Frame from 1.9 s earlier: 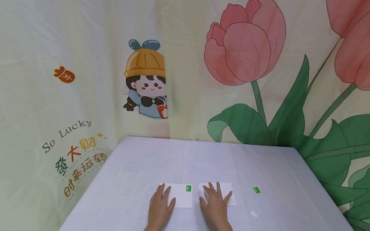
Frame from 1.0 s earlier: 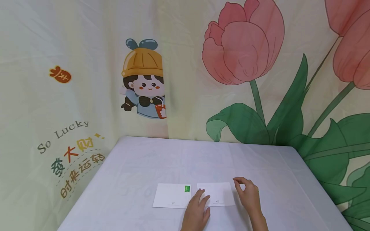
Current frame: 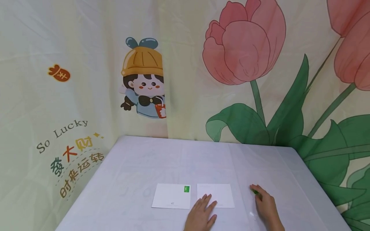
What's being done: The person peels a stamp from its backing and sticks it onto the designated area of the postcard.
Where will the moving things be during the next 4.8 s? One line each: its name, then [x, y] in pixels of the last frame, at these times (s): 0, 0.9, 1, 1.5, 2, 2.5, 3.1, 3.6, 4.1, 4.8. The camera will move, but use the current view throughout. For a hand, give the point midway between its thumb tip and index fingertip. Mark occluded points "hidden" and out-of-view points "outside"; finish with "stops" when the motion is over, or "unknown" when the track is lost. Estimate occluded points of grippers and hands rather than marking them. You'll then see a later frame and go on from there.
green postage stamp: [255, 191] [255, 192] [255, 192] [252, 195] [248, 198] [244, 199] [236, 196] [226, 196] [217, 200] [213, 201]
right hand: [243, 189] [241, 189] [241, 189] [240, 192] [237, 193] [234, 192] [226, 188] [215, 189] [206, 192] [203, 194]

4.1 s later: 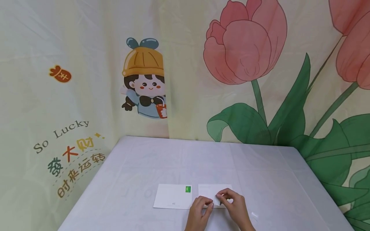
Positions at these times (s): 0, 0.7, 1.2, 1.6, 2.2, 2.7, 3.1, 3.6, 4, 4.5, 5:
green postage stamp: [218, 200] [214, 202] [211, 201] [210, 201] [214, 203] [213, 205] [213, 205] [213, 205] [210, 203] [213, 204] [214, 205]
right hand: [208, 192] [204, 194] [203, 196] [203, 196] [205, 194] [203, 198] [203, 197] [203, 197] [202, 198] [204, 198] [205, 196]

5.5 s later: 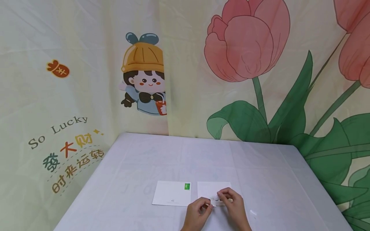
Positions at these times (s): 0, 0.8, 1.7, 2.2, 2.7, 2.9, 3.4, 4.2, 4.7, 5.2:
white stamp backing paper: [217, 197] [245, 189] [254, 196] [256, 197] stops
right hand: [208, 190] [237, 183] [247, 192] [249, 194] [250, 194] [249, 191] [227, 185] [211, 193] [209, 194] [208, 196]

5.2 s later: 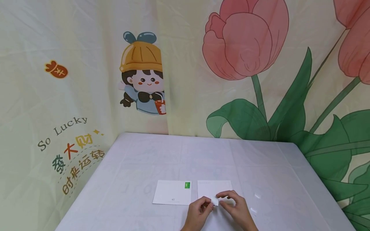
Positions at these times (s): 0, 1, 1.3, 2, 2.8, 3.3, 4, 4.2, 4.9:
green postage stamp: [215, 201] [214, 201] [213, 202] [213, 204] [218, 197] [228, 178] [228, 183] stops
left hand: [203, 201] [201, 199] [199, 196] [201, 197] [207, 190] [214, 174] [215, 177] stops
right hand: [208, 195] [207, 198] [205, 200] [205, 202] [210, 195] [221, 178] [222, 183] stops

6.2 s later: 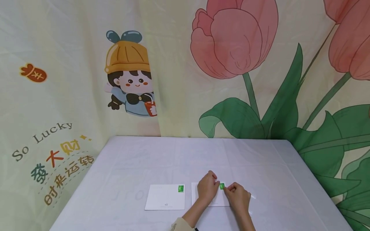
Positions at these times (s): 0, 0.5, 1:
left hand: [207, 177] [205, 177] [200, 181]

